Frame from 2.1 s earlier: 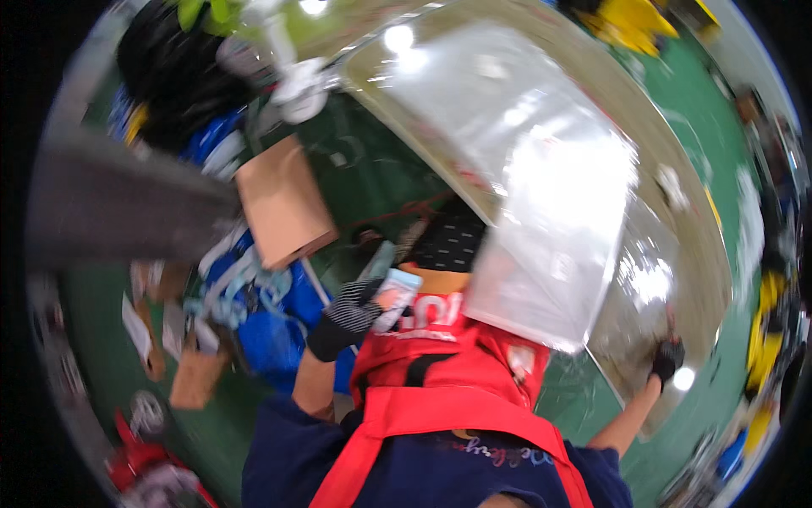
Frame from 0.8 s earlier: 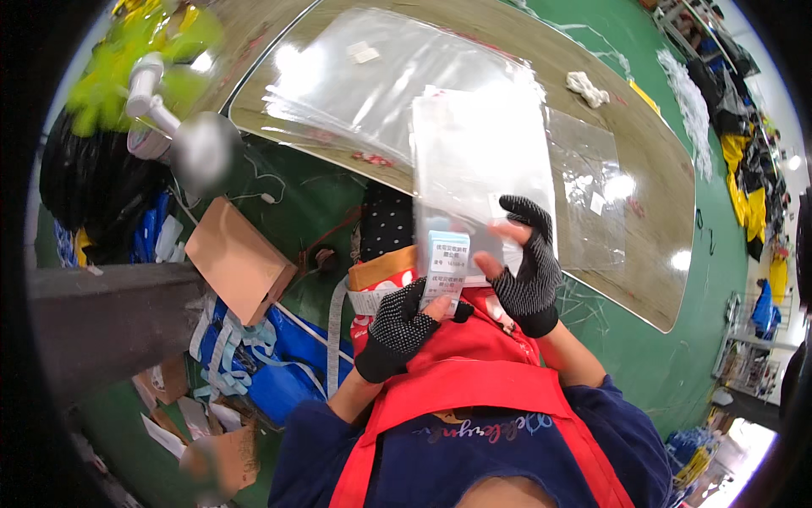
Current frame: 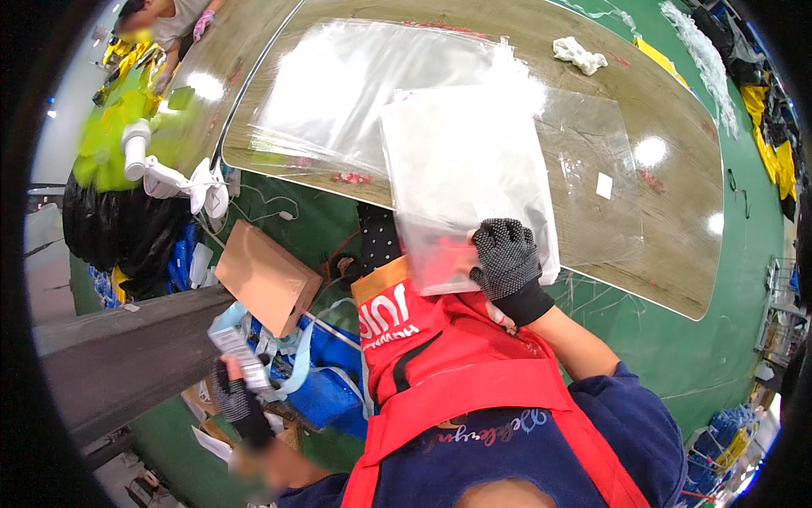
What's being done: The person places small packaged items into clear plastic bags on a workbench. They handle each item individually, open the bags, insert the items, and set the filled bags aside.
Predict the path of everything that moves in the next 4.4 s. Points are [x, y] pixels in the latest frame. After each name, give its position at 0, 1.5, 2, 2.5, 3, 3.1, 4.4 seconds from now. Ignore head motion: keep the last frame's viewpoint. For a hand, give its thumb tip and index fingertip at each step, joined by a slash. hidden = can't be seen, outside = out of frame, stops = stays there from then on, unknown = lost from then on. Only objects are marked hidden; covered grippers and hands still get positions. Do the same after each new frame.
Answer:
strip of white labels on blue backing: [240, 351] [437, 261] [442, 286] [455, 288] [361, 281] [367, 277] [236, 312]
clear plastic bag: [469, 188] [588, 175] [588, 175] [588, 175] [588, 175] [588, 175] hidden
left hand: [229, 359]/[236, 350] [432, 290]/[439, 280] [438, 306]/[441, 287] [439, 319]/[440, 294] [354, 290]/[360, 273] [364, 286]/[369, 268] [245, 313]/[252, 302]
right hand: [464, 266]/[475, 241] [445, 277]/[440, 249] [452, 304]/[446, 272] [476, 239]/[479, 231] [467, 253]/[475, 239] [472, 250]/[477, 240] [472, 229]/[482, 214]

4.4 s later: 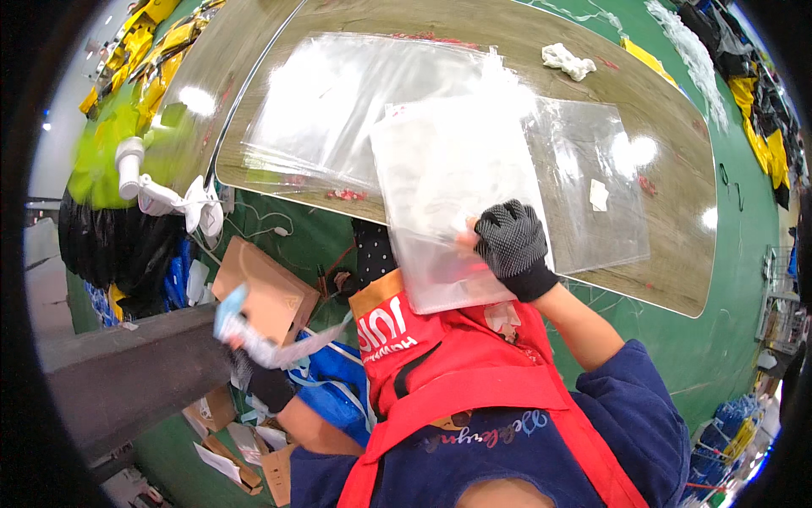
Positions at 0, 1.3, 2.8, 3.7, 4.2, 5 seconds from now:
strip of white labels on blue backing: [236, 328] [393, 282] [426, 321] [358, 303] [363, 300] [373, 279]
clear plastic bag: [459, 203] [579, 172] [586, 185] [586, 185] [586, 185] hidden
clear plastic bag: hidden [458, 197] [458, 197] [459, 197] [458, 200] [546, 163]
left hand: [245, 329]/[251, 317] [376, 276]/[393, 266] [424, 330]/[423, 317] [349, 300]/[354, 279] [354, 298]/[360, 278] [366, 286]/[371, 272]
right hand: [470, 242]/[479, 226] [600, 108]/[613, 91] [443, 293]/[442, 291] [456, 274]/[460, 249] [456, 269]/[457, 252] [581, 226]/[565, 226]

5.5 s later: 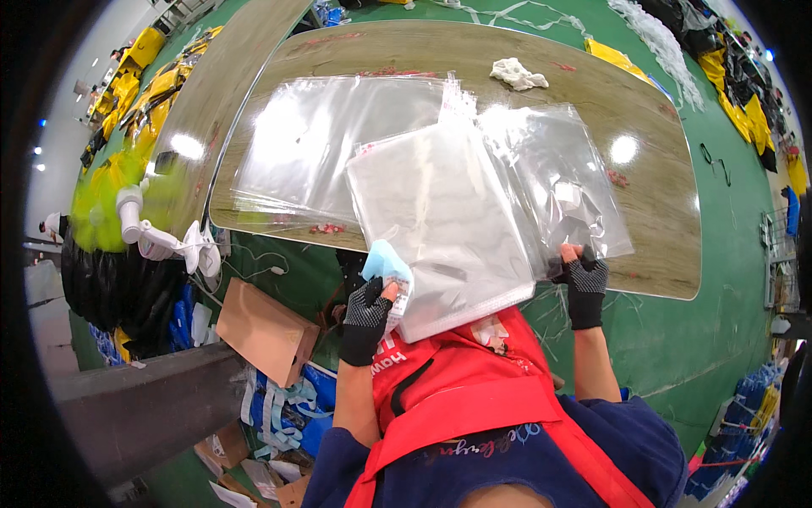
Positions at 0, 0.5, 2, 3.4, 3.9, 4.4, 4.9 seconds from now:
strip of white labels on blue backing: [392, 279] [399, 311] [324, 347] [409, 307] [417, 331] [260, 376] [360, 327]
clear plastic bag: [439, 229] [439, 229] [429, 238] [543, 192] stops
left hand: [395, 287]/[398, 290] [401, 321]/[401, 313] [321, 342]/[315, 324] [405, 313]/[416, 301] [417, 342]/[415, 324] [249, 373]/[254, 360] [346, 316]/[354, 298]
right hand: [563, 252]/[563, 252] [424, 314]/[417, 308] [452, 296]/[450, 271] [506, 284]/[516, 259] [424, 312]/[421, 307] [444, 316]/[449, 273] [451, 284]/[455, 276]

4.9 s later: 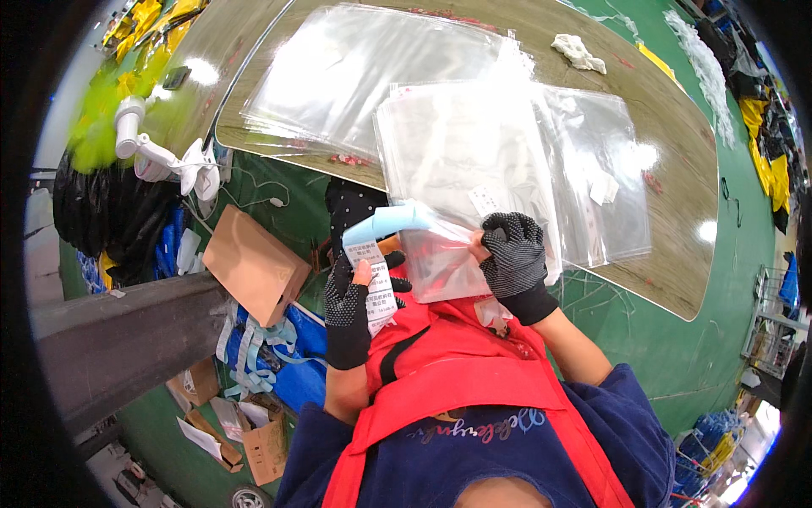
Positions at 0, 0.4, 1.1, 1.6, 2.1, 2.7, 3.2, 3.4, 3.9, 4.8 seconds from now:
strip of white labels on blue backing: [372, 276] [404, 252] [432, 246] [448, 251] [439, 288] [232, 341] [435, 256] [441, 270] [259, 288] [379, 263]
clear plastic bag: [467, 190] [577, 182] [597, 176] hidden hidden hidden hidden hidden hidden hidden
clear plastic bag: hidden [470, 194] [474, 183] [594, 174] [594, 174] [594, 174] hidden hidden hidden hidden
clear plastic bag: hidden hidden hidden [466, 186] [466, 186] [466, 192] [615, 168] [595, 177] stops
left hand: [360, 260]/[369, 242] [400, 255]/[413, 235] [425, 241]/[439, 223] [445, 274]/[452, 263] [427, 310]/[429, 294] [241, 319]/[242, 306] [434, 259]/[445, 250] [446, 305]/[454, 283] [259, 302]/[267, 285] [368, 263]/[384, 234]
right hand: [478, 246]/[484, 239] [606, 223]/[589, 219] [514, 263]/[510, 247] [458, 268]/[471, 218] [454, 285]/[438, 280] [476, 255]/[489, 239] [587, 255]/[608, 226] [450, 301]/[446, 265] [487, 209]/[494, 199] [483, 252]/[481, 249]

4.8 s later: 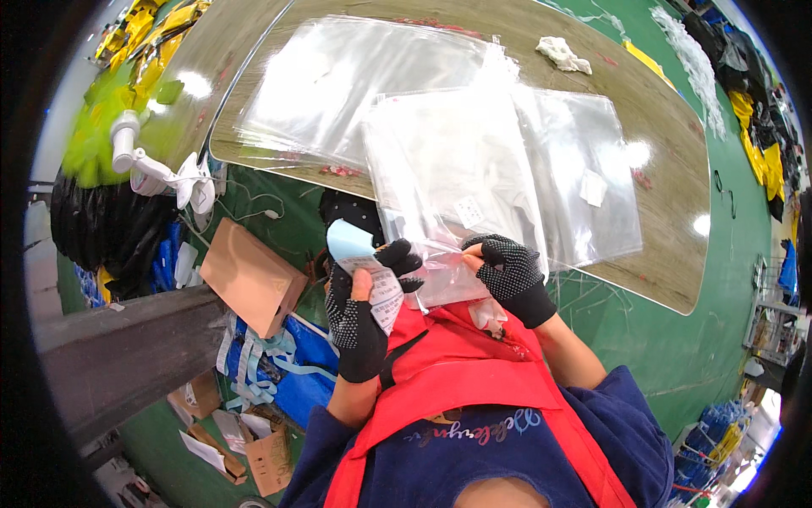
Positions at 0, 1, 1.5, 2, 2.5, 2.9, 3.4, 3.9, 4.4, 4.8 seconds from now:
strip of white labels on blue backing: [369, 271] [425, 285] [427, 293] [280, 306] [350, 284] [417, 265] [436, 272] [308, 293] [320, 283] [402, 264]
clear plastic bag: [450, 197] [576, 175] [576, 175] [576, 175] [576, 175] [576, 175] hidden hidden hidden hidden
clear plastic bag: hidden [447, 192] [447, 192] [447, 192] [447, 198] [451, 197] [576, 178] stops
left hand: [359, 270]/[374, 242] [433, 303]/[428, 285] [429, 305]/[427, 291] [267, 306]/[273, 302] [329, 283]/[343, 267] [409, 257]/[425, 237] [434, 297]/[437, 284] [295, 311]/[300, 298] [312, 281]/[320, 267] [402, 262]/[413, 246]
right hand: [473, 256]/[471, 253] [438, 289]/[436, 268] [439, 294]/[429, 276] [469, 221]/[472, 208] [479, 248]/[478, 242] [493, 274]/[492, 250] [443, 271]/[447, 251] [477, 218]/[479, 213] [460, 261]/[468, 255] [477, 265]/[484, 251]

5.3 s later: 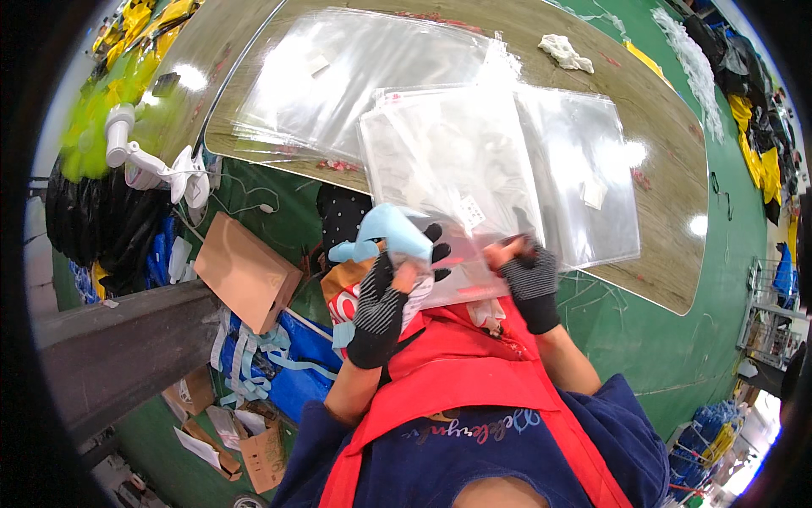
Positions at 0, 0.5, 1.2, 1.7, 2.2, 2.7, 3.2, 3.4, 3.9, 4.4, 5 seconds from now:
strip of white labels on blue backing: [406, 257] [434, 261] [212, 321] [374, 267] [395, 264] [424, 281] [324, 294] [246, 310] [399, 260] [389, 260] [416, 272]
clear plastic bag: [450, 197] [581, 178] [581, 178] [581, 178] hidden hidden hidden hidden hidden hidden hidden
clear plastic bag: hidden [452, 191] [442, 203] [450, 202] [582, 174] [575, 178] [575, 178] [575, 178] hidden hidden hidden
clear plastic bag: hidden hidden hidden hidden [447, 199] [447, 199] [447, 199] [445, 205] [531, 191] [582, 181] [582, 181]
left hand: [408, 262]/[417, 239] [435, 295]/[436, 283] [209, 321]/[216, 316] [363, 260]/[377, 242] [395, 263]/[405, 247] [422, 310]/[416, 291] [319, 300]/[321, 288] [241, 313]/[243, 299] [389, 269]/[397, 250] [389, 264]/[395, 243] [418, 307]/[416, 296]
right hand: [506, 244]/[507, 250] [447, 275]/[448, 251] [461, 248]/[470, 218] [474, 258]/[473, 255] [620, 248]/[626, 241] [436, 284]/[435, 267] [476, 198]/[488, 199] [456, 256]/[466, 231] [576, 231]/[573, 229] [568, 58]/[575, 57] [427, 293]/[416, 267]

